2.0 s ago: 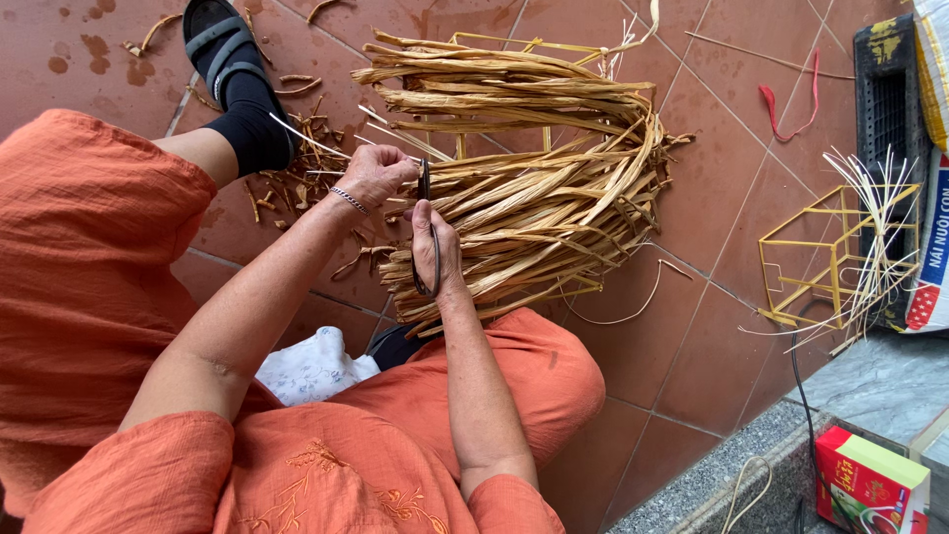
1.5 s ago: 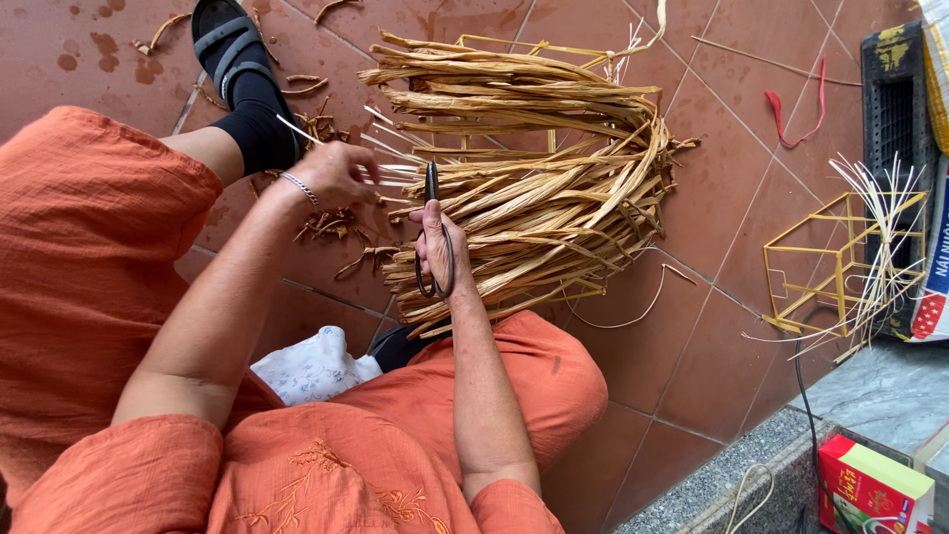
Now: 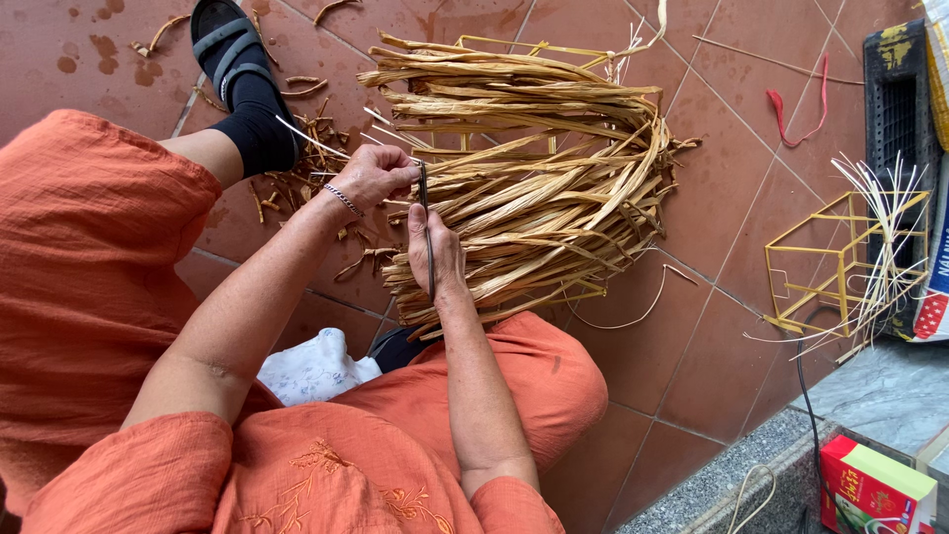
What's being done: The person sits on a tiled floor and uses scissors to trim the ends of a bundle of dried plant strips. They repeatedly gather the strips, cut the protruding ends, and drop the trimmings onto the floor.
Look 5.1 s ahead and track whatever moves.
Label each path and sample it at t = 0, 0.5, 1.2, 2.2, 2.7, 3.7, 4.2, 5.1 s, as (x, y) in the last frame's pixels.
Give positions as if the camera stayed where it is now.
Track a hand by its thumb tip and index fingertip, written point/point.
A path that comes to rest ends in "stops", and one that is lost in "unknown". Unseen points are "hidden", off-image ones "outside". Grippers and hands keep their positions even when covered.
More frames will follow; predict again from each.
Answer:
black metal scissors: (426, 223) (429, 218) (436, 228) (425, 215) (423, 214) (516, 230) (549, 304) (501, 229)
bundle of dried plant strips: (531, 185) (530, 186) (532, 184) (531, 186) (532, 185) (530, 182) (520, 192) (541, 203)
left hand: (420, 171)/(417, 176) (411, 185)/(406, 190) (408, 122)/(394, 108) (396, 175)/(394, 171) (399, 180)/(403, 175) (393, 221)/(396, 198) (432, 237)/(424, 203) (366, 168)/(369, 167)
right hand: (415, 207)/(411, 225) (422, 206)/(414, 209) (436, 209)/(411, 224) (417, 203)/(406, 209) (415, 200)/(404, 211) (541, 206)/(500, 210) (584, 276)/(554, 273) (485, 239)/(503, 207)

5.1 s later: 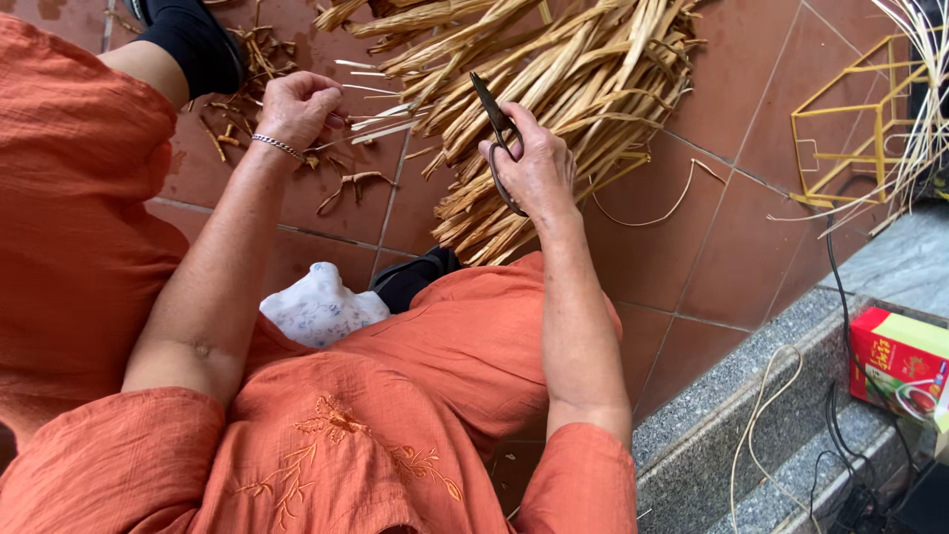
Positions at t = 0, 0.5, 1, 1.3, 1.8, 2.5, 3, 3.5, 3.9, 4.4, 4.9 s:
black metal scissors: (500, 136) (498, 179) (491, 130) (466, 139) (451, 129) (448, 125) (480, 156) (448, 156) (443, 150) (441, 146) (467, 129)
left hand: (338, 92)/(342, 90) (369, 50)/(372, 34) (401, 29)/(394, 36) (407, 70)/(405, 73) (413, 93)/(413, 99) (411, 98)/(410, 101) (388, 92)/(382, 82) (399, 96)/(396, 97) (409, 103)/(401, 104) (406, 104)/(402, 104) (357, 93)/(350, 87)
right hand: (483, 151)/(498, 111) (494, 190)/(501, 152) (476, 121)/(471, 128) (461, 115)/(443, 136) (440, 119)/(442, 153) (438, 113)/(434, 139) (469, 118)/(460, 159) (441, 128)/(427, 162) (438, 125)/(427, 164) (430, 128)/(424, 140) (465, 103)/(438, 133)

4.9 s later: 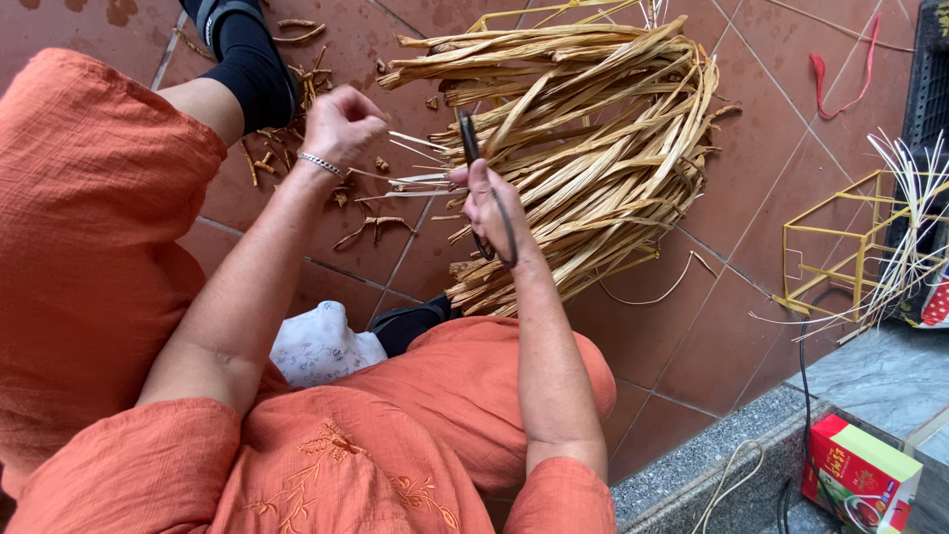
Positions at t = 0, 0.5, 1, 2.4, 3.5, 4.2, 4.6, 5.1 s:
black metal scissors: (482, 184) (486, 209) (466, 200) (491, 212) (464, 200) (459, 198) (449, 200) (516, 194)
left hand: (380, 126)/(374, 118) (430, 139)/(427, 138) (440, 151)/(436, 152) (431, 141)/(432, 146) (441, 149)/(436, 144) (440, 148)/(435, 144) (417, 140)/(414, 137) (497, 113)/(495, 105)
right hand: (485, 162)/(452, 181) (481, 178)/(466, 209) (461, 172)/(445, 199) (488, 176)/(471, 215) (468, 179)/(448, 210) (457, 174)/(449, 211) (446, 178)/(430, 211) (504, 179)/(504, 185)

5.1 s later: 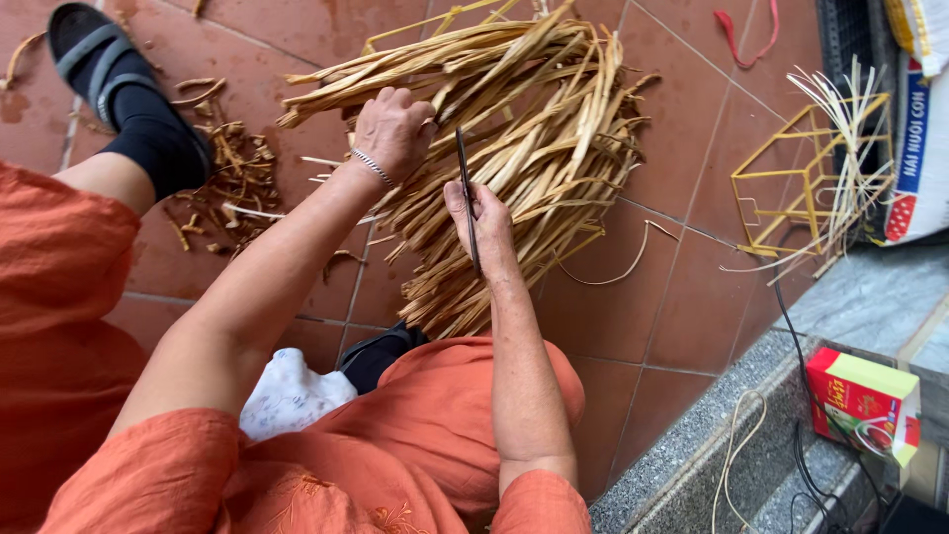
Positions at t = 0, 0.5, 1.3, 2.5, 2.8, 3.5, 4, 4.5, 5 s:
black metal scissors: (467, 199) (460, 207) (407, 219) (399, 222) stops
left hand: (433, 126)/(429, 119) (407, 146)/(411, 140) (374, 179)/(370, 177) (370, 183)/(365, 180) (369, 186)/(365, 184) (366, 181)/(363, 182) stops
right hand: (450, 186)/(455, 193) (456, 197)/(443, 204) (393, 211)/(406, 238) (386, 212)/(392, 235) (387, 207)/(390, 236) (389, 206)/(380, 219) (381, 210)/(392, 232) stops

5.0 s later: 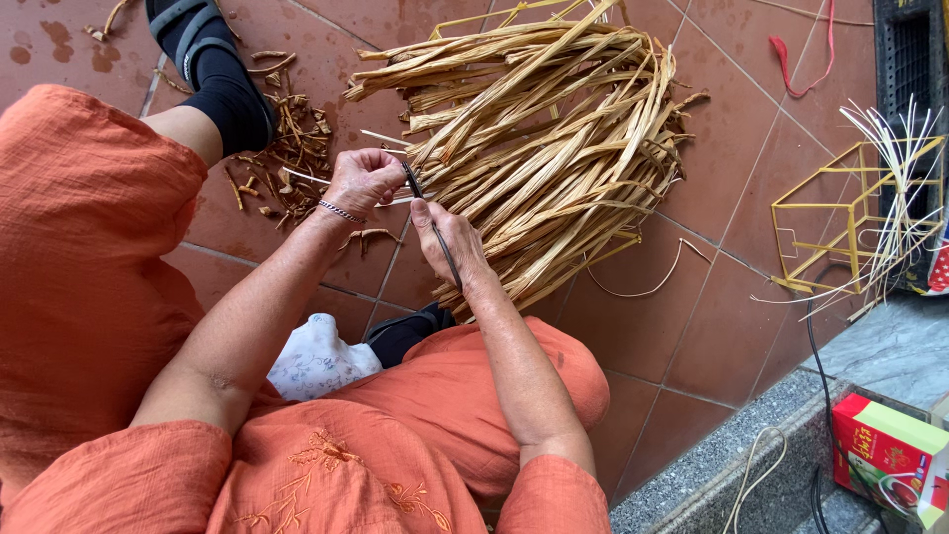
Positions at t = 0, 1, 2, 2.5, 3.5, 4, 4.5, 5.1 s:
black metal scissors: (429, 218) (422, 229) (395, 213) (394, 235) (461, 253) (497, 256) (532, 250) (551, 217)
left hand: (406, 171)/(399, 177) (405, 180)/(401, 182) (384, 158)/(380, 162) (336, 131)/(337, 126) outside (465, 126)/(481, 110) (413, 104)/(422, 97) (485, 63)/(479, 55)
right hand: (416, 205)/(420, 227) (411, 219)/(414, 203) (389, 171)/(374, 183) (360, 250)/(392, 228) (437, 250)/(465, 235) (478, 250)/(495, 245) (526, 238)/(525, 220) (566, 206)/(531, 196)

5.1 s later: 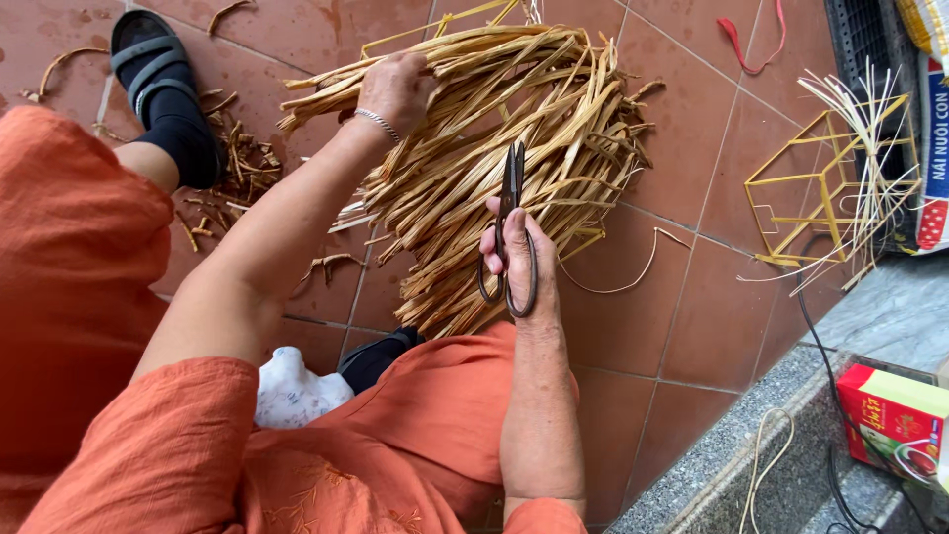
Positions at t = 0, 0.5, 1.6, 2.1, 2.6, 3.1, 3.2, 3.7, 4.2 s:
black metal scissors: (509, 225) (502, 234) (415, 260) (411, 255) (499, 239) (562, 256) (559, 255) (486, 218) (459, 208)
left hand: (432, 80)/(426, 73) (409, 165)/(411, 167) (391, 218)/(386, 226) (388, 225)/(383, 229) (323, 187)/(321, 182) (418, 130)/(425, 126) (433, 141)/(450, 145) (329, 120)/(334, 114) (372, 126)/(371, 126)
right hand: (520, 212)/(489, 206) (517, 219)/(480, 213) (408, 252)/(412, 277) (400, 247)/(401, 262) (519, 217)/(476, 221) (603, 243)/(546, 226) (603, 240)/(545, 224) (467, 213)/(465, 207) (449, 196)/(441, 201)

